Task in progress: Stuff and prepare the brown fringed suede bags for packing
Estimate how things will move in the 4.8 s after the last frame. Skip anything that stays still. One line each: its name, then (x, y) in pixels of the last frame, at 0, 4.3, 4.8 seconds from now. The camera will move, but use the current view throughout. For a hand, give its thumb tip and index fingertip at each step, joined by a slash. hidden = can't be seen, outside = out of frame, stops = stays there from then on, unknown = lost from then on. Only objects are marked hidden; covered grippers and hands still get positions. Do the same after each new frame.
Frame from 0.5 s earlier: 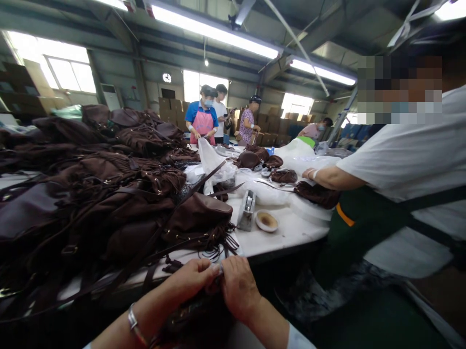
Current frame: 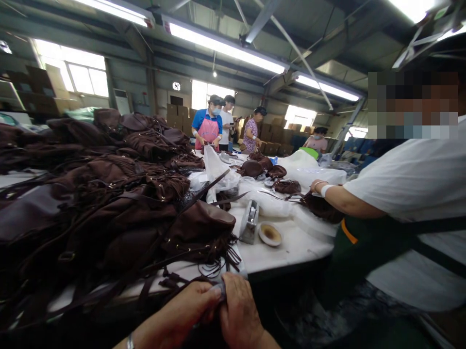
right hand: (228, 298)/(221, 280) (220, 190)/(217, 188) (234, 178)/(232, 180)

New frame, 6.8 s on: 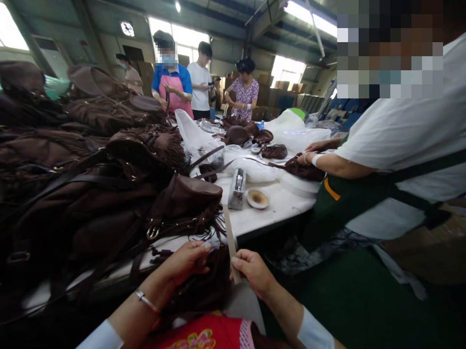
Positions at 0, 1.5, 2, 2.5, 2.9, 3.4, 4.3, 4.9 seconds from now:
brown fringed suede bag: (204, 283) (183, 303) (177, 290) (177, 287) (178, 283) (194, 293) (176, 280) (170, 285)
white paper strip: (231, 244) (217, 300) (218, 307) (221, 304) (221, 295) (219, 273) (218, 272) (211, 262)
left hand: (213, 246)/(208, 254) (218, 261)/(212, 269) (219, 264)/(213, 274) (220, 260)/(212, 270) (219, 258)/(211, 268) (215, 248)/(209, 261) (212, 267)/(207, 241) (208, 268)/(209, 261)
right hand: (232, 258)/(235, 267) (203, 291)/(207, 293) (208, 283)/(205, 295) (208, 289)/(210, 295) (208, 279)/(213, 294) unknown

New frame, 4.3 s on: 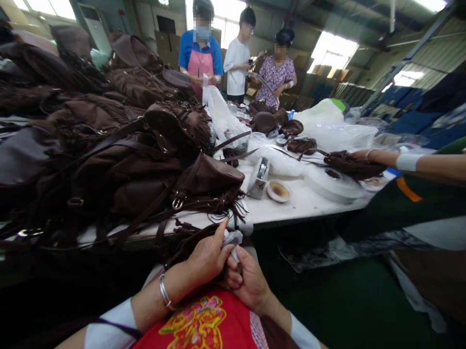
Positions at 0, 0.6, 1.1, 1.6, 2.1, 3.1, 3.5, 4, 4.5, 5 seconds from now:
brown fringed suede bag: (195, 248) (190, 250) (201, 265) (202, 270) (207, 272) (209, 272) (206, 275) (203, 273) (206, 270) (213, 256)
white paper strip: (234, 250) (229, 239) (228, 244) (225, 251) (223, 245) (223, 243) (219, 245) (219, 243) (220, 238) (222, 234)
left hand: (229, 245)/(226, 220) (226, 245)/(226, 238) (224, 244)/(222, 250) (222, 244)/(218, 250) (224, 251)/(226, 256) (224, 252)/(221, 259) (222, 248)/(216, 261) (220, 243)/(219, 251) (222, 239)/(217, 248) (222, 233)/(219, 243)
right hand: (236, 246)/(233, 255) (233, 241)/(236, 264) (230, 249)/(230, 261) (230, 266)/(225, 250) (225, 246)/(222, 246) (225, 242)/(226, 249) (223, 243)/(225, 254) (225, 249)/(218, 243) (230, 247)/(220, 242) (270, 167)/(270, 173)

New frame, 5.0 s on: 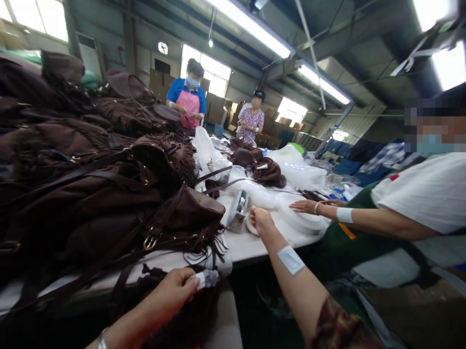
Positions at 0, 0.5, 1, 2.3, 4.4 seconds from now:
brown fringed suede bag: (188, 312) (190, 307) (181, 319) (205, 310) (196, 288)
white paper strip: (201, 280) (200, 281) (200, 280) (207, 273) (203, 268)
small piece of clear tape: hidden (241, 212) (237, 232) hidden hidden
left hand: (201, 279)/(197, 292) (199, 278)/(194, 292) (200, 278)/(195, 291) (207, 282)/(207, 295) (206, 267)/(206, 275)
right hand: (250, 202)/(250, 209) (239, 212)/(237, 216) (238, 230)/(236, 234) (208, 270)/(210, 292) (201, 278)/(198, 286)

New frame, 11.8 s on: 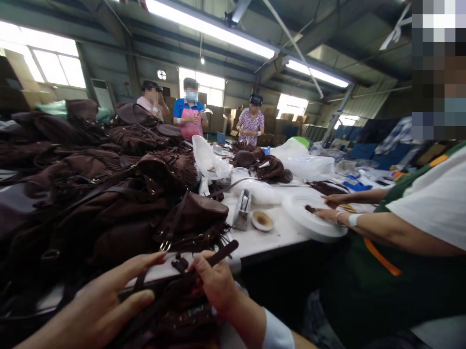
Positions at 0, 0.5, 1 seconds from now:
brown fringed suede bag: (182, 315) (200, 306) (189, 300)
left hand: (167, 288)/(176, 255) (206, 276)/(205, 291) (186, 263)/(179, 279)
right hand: (198, 253)/(191, 269) (209, 253)/(214, 264) (239, 246)/(239, 248)

